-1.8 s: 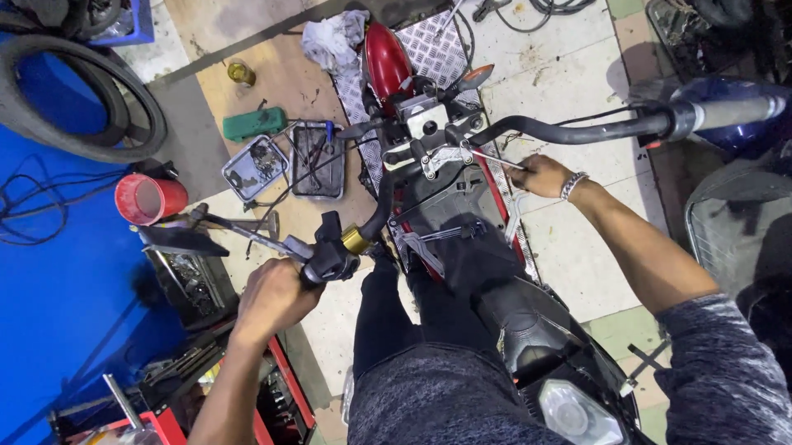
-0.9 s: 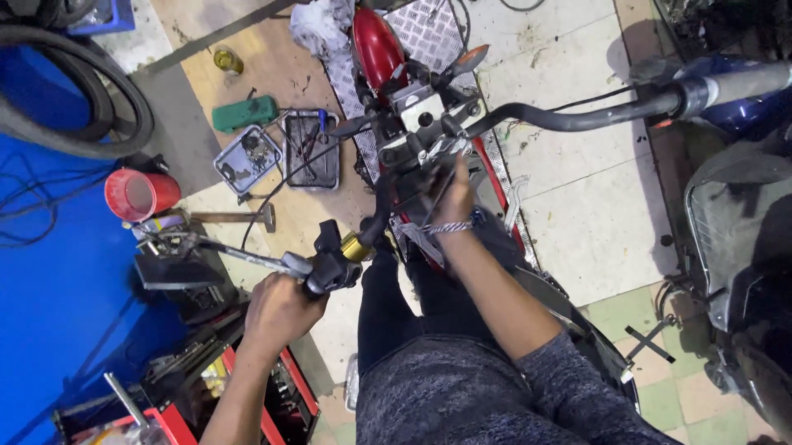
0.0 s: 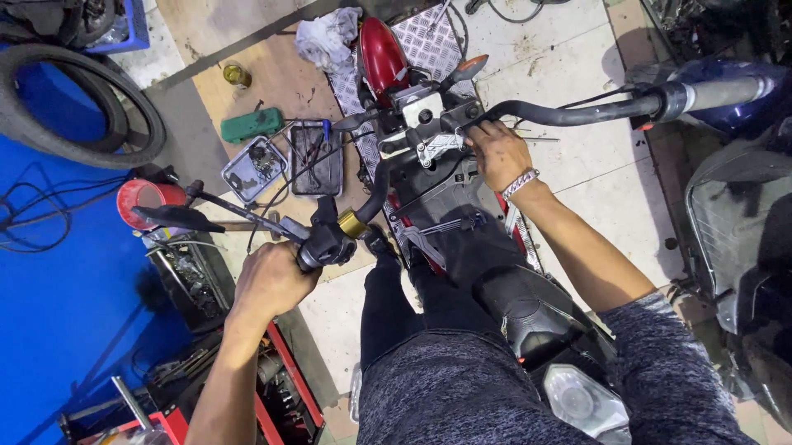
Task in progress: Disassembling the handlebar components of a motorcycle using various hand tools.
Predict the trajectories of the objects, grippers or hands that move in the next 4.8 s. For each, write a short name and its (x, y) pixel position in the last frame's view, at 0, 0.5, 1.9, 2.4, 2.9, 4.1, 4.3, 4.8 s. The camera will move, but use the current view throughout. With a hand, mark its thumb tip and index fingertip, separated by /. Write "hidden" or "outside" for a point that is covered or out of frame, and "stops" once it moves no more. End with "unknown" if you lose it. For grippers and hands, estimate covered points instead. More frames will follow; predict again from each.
silver L-shaped hex key: (512, 138) (498, 139) (432, 195) (469, 138) (478, 149) (485, 164) (479, 175) (431, 180)
left hand: (315, 282)/(300, 280) (317, 283)/(302, 282) (311, 281)/(310, 273) (323, 285)/(306, 287) (317, 287)/(303, 284) (317, 287)/(306, 291) (311, 276)/(299, 279) (323, 283)/(317, 269)
right hand: (474, 142)/(471, 139) (482, 145)/(502, 150) (438, 207)/(448, 216) (467, 123)/(460, 147) (477, 151)/(475, 158) (487, 178)/(503, 190) (479, 183)/(504, 194) (439, 182)/(445, 206)

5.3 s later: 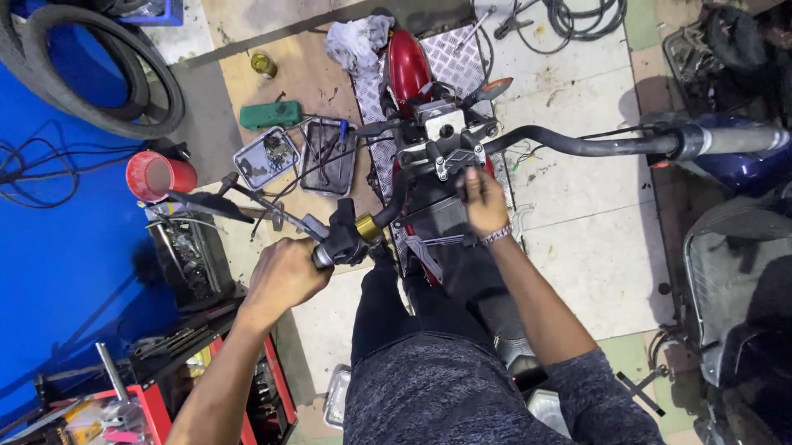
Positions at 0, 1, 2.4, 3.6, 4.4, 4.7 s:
silver L-shaped hex key: (470, 183) (481, 166) (462, 180) (493, 197) (485, 175) (475, 178)
left hand: (324, 278)/(312, 274) (324, 281)/(317, 274) (331, 272)/(340, 254) (332, 283)/(318, 284) (328, 288)/(309, 291) (333, 279)/(317, 273)
right hand: (469, 171)/(458, 185) (466, 173)/(484, 166) (465, 183)/(481, 193) (444, 184)/(447, 185) (459, 183)/(486, 166) (462, 181)/(497, 176)

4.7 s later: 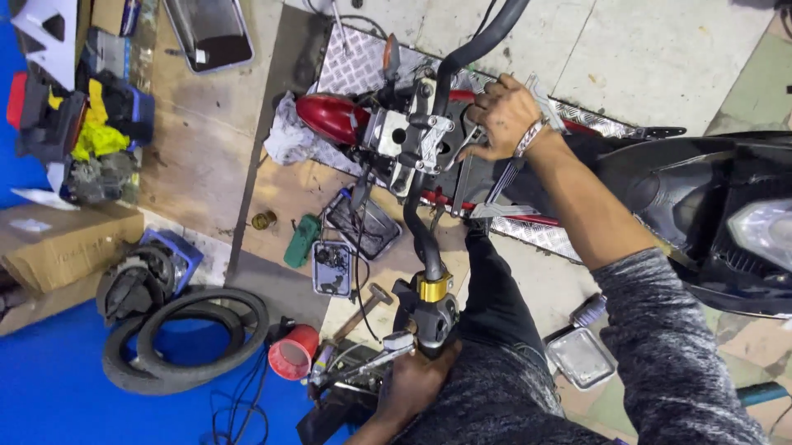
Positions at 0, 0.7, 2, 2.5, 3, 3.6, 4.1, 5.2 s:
silver L-shaped hex key: (464, 143) (484, 105) (466, 144) (465, 155) (467, 148) (455, 133) (455, 126) (463, 150)
left hand: (458, 346)/(443, 350) (456, 356)/(448, 370) (458, 354)/(446, 359) (494, 356)/(485, 345) (457, 372)/(461, 355) (458, 365)/(463, 352) (455, 365)/(462, 350) unknown
right hand: (458, 159)/(477, 119) (450, 177)/(438, 167) (454, 143)/(472, 171) (463, 170)/(484, 190) (461, 131)/(459, 148) (444, 124)/(448, 134) (438, 124)/(451, 136) (463, 163)/(491, 181)

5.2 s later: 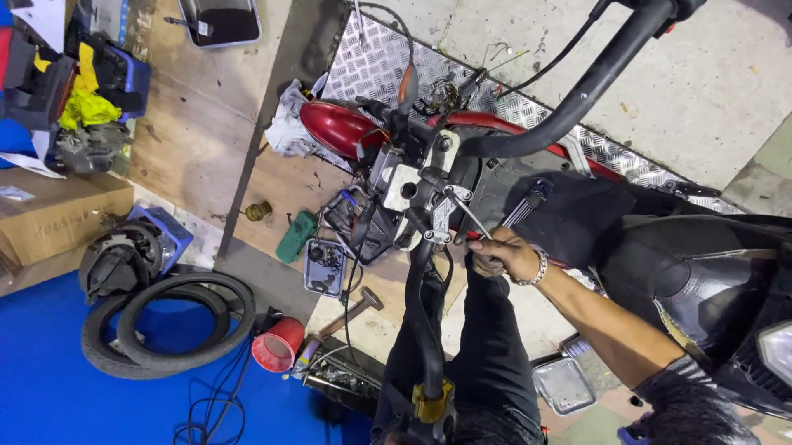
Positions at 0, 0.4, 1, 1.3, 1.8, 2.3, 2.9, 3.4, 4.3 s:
black motorcycle handlebar: (439, 201) (440, 199) (421, 340) (410, 369) (417, 371) (448, 303) (449, 249) (434, 273) (363, 358)
silver L-shaped hex key: (473, 220) (469, 206) (479, 173) (488, 165) (500, 164) (492, 209) stops
right hand: (471, 239)/(499, 263) (461, 242)/(482, 270) (462, 247)/(484, 277) (468, 246)/(474, 259) (493, 238)/(488, 246) (511, 277)/(506, 275) (484, 299)/(486, 296) outside/(433, 403) outside

